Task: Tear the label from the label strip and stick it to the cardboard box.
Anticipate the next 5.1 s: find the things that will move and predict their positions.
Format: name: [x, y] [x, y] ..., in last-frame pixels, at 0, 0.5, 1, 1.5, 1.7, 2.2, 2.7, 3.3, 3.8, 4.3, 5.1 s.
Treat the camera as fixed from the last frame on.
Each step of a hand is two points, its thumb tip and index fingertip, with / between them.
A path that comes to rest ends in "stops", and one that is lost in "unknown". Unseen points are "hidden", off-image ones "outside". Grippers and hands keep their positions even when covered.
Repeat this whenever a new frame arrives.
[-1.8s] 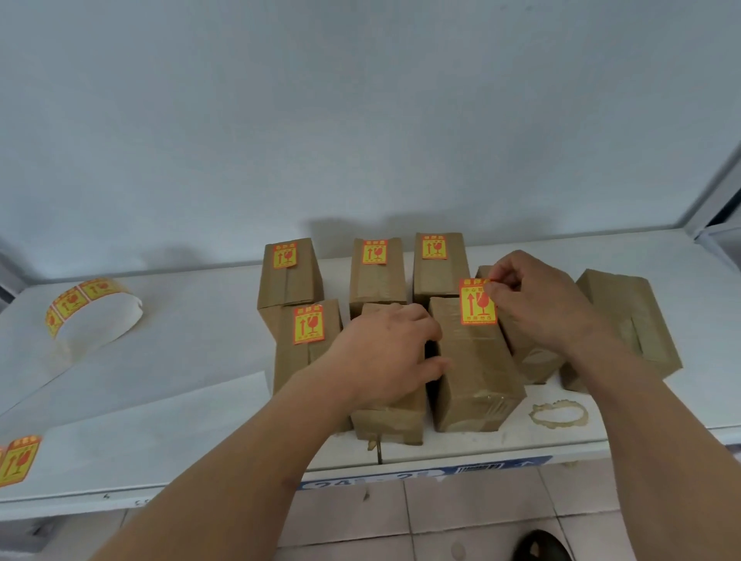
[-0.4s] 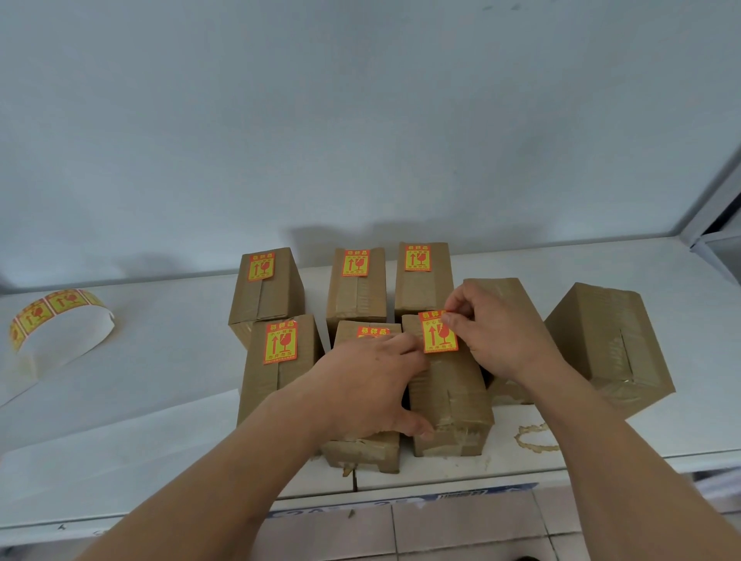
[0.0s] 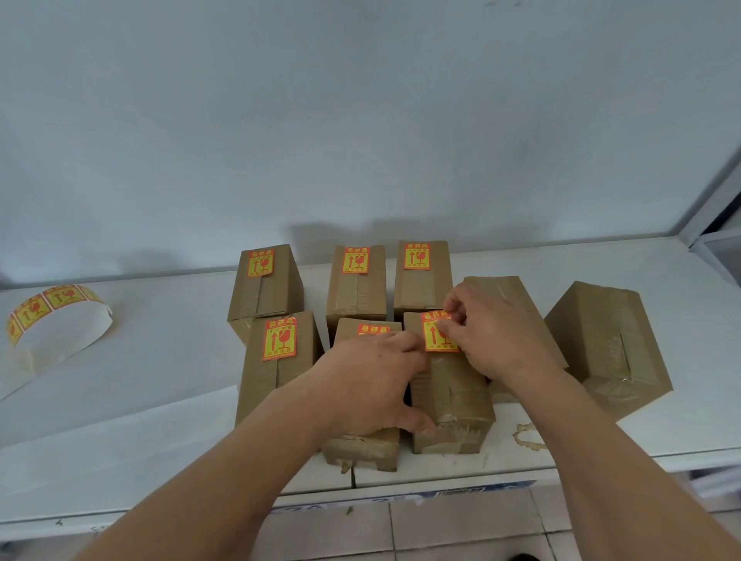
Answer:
yellow and red fragile label: outside outside outside outside outside outside outside outside outside [6, 451] [306, 364]
small brown cardboard box: [450, 384] [450, 386] [452, 386] [452, 390] [456, 399] stops
left hand: [442, 417]/[433, 357] [442, 417]/[436, 355] [445, 421]/[436, 355] [446, 416]/[433, 358] [404, 379]/[400, 346] [130, 409]/[136, 388] outside outside outside outside [284, 365]/[292, 348]
right hand: [436, 316]/[443, 305] [428, 330]/[430, 305] [430, 336]/[435, 304] [440, 337]/[439, 312] [420, 324]/[415, 316] [189, 381]/[198, 375] [5, 453]/[26, 437] outside outside [29, 426]/[32, 425] [315, 332]/[312, 335]

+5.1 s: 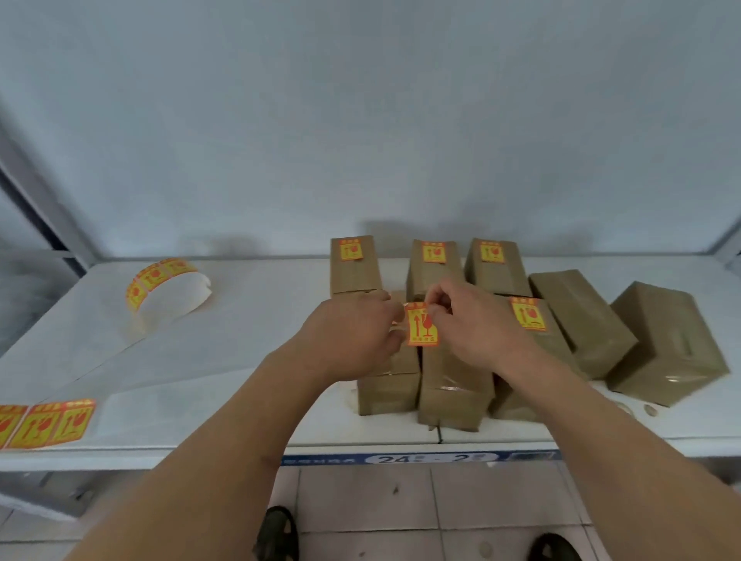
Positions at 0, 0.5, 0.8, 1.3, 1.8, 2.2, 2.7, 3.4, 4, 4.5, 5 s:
yellow and red fragile label: [421, 324] [557, 303] [588, 286] [614, 275] [600, 303] [589, 303] [585, 305] stops
small brown cardboard box: [581, 322] [581, 322] [581, 322] [599, 325] [604, 341] [601, 341] stops
left hand: [407, 323]/[404, 313] [543, 324]/[534, 310] [601, 329]/[576, 300] [605, 350]/[592, 310] [604, 362]/[601, 324] [601, 361]/[596, 323] [604, 360]/[596, 324] [606, 349]/[583, 317] [598, 347]/[577, 317] [427, 306]/[415, 305] [207, 336]/[206, 329]
right hand: [427, 299]/[423, 303] [569, 282]/[566, 283] [603, 270]/[598, 271] [630, 263]/[626, 268] [613, 285]/[608, 288] [600, 287]/[595, 288] [588, 295]/[592, 288] [585, 298]/[583, 284] [580, 302]/[583, 286] [465, 298]/[457, 298] [255, 339]/[256, 333]

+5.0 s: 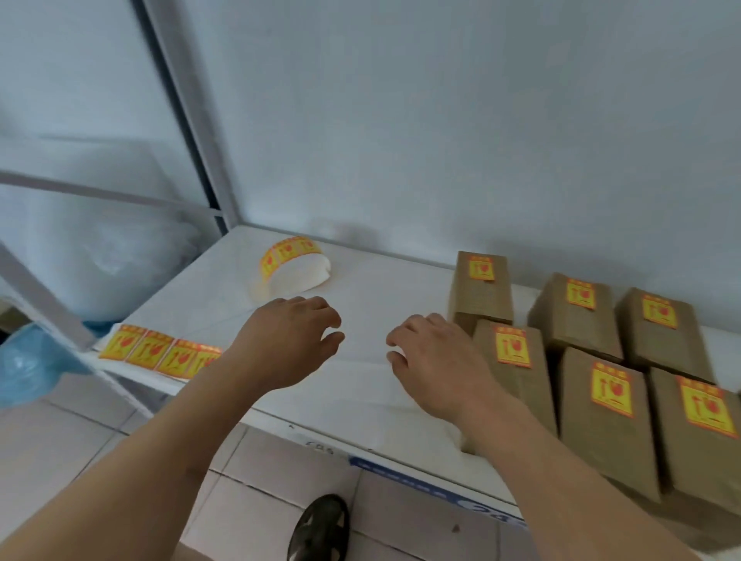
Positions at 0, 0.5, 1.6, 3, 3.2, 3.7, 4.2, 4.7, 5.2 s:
yellow and red fragile label: [205, 361] [205, 361] [234, 355] outside outside outside outside outside outside
left hand: [345, 327]/[342, 318] [209, 336]/[208, 331] [209, 343]/[213, 344] outside outside outside outside outside outside
right hand: [390, 343]/[386, 335] [240, 355]/[246, 345] [246, 341]/[249, 342] outside outside outside outside outside outside

